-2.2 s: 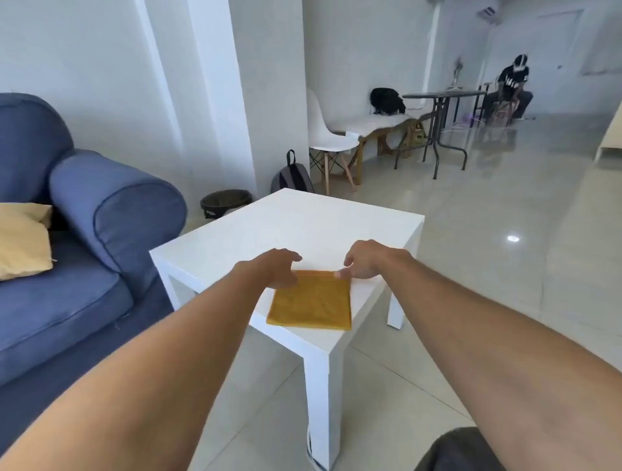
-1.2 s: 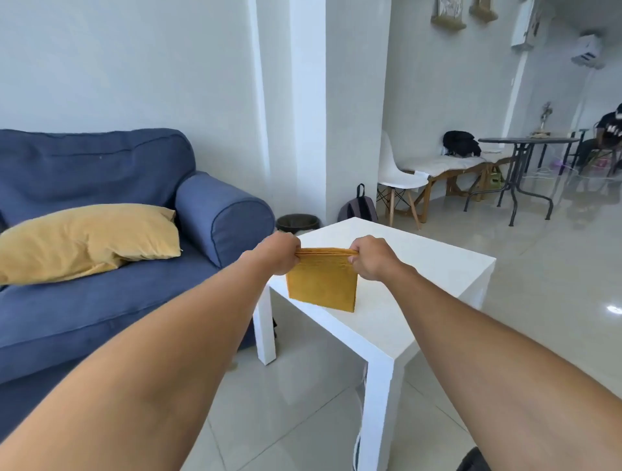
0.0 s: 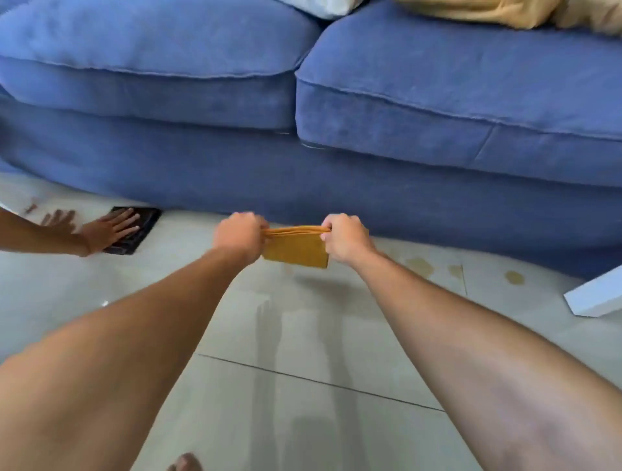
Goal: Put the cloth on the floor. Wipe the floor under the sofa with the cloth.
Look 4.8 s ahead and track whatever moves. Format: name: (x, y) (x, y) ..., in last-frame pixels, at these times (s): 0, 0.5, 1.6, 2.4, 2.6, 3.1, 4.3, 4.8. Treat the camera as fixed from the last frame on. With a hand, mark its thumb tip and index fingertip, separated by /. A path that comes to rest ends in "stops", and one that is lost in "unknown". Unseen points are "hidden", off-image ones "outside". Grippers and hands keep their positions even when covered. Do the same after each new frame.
folded yellow cloth: (296, 246) (287, 267) (255, 266) (240, 288) (283, 249) (390, 333) (402, 338) (393, 259)
left hand: (256, 235)/(264, 234) (274, 274)/(263, 250) (278, 265)/(271, 245) (265, 287)/(257, 266) (307, 248)/(297, 230) (413, 347)/(412, 318) (427, 354)/(429, 325) (422, 266)/(411, 245)
right hand: (324, 234)/(321, 236) (341, 297)/(345, 284) (391, 317)/(399, 297) (420, 330)/(428, 311) (421, 331)/(428, 312) (456, 341)/(460, 325) (508, 366)/(514, 349) (508, 367)/(518, 349)

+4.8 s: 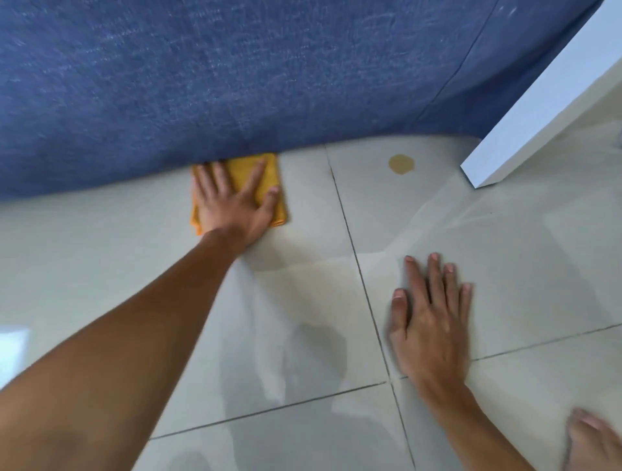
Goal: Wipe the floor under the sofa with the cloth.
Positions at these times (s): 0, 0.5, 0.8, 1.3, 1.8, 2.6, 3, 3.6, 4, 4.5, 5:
folded yellow cloth: (238, 192) (228, 296) (232, 195) (413, 275) (322, 165) (180, 369) outside (241, 194) (431, 209) (295, 337) outside
left hand: (275, 190)/(257, 163) (264, 308)/(259, 264) (269, 193)/(250, 164) (446, 302)/(453, 260) (357, 163)/(343, 136) (223, 373)/(207, 323) outside (278, 191)/(261, 161) (472, 227)/(462, 191) (336, 352)/(325, 301) (5, 348)/outside
right hand: (407, 294)/(417, 262) (455, 298)/(458, 267) (454, 300)/(461, 271) (503, 298)/(509, 267) (499, 301)/(505, 275) (310, 344)/(315, 308) (226, 351)/(235, 311) (363, 301)/(377, 268) (491, 309)/(507, 285) (431, 317)/(440, 285) (226, 334)/(242, 296)

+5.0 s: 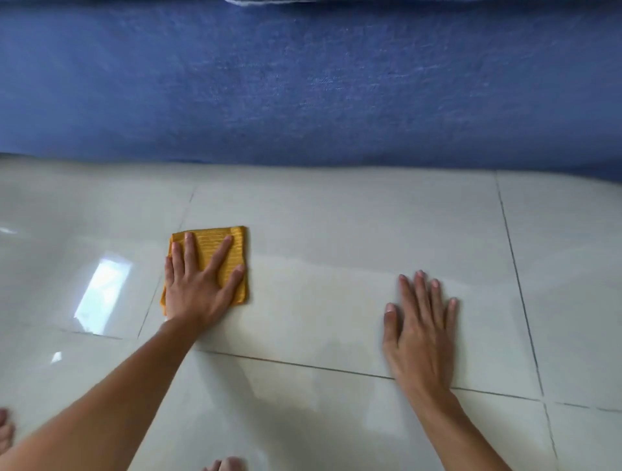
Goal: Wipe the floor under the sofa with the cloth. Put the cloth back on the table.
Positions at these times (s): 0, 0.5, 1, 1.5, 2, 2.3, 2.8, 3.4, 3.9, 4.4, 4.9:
folded yellow cloth: (207, 267) (338, 195) (570, 270) (493, 423) (488, 430) (502, 438) outside hidden hidden hidden hidden
left hand: (239, 266)/(224, 237) (373, 194)/(356, 168) (621, 300)/(612, 259) (553, 468)/(542, 402) (456, 361)/(469, 335) (453, 358)/(466, 349) unknown
right hand: (395, 307)/(406, 282) (425, 305)/(439, 276) outside (621, 456)/outside (541, 397)/(536, 387) (583, 414)/(560, 394) unknown

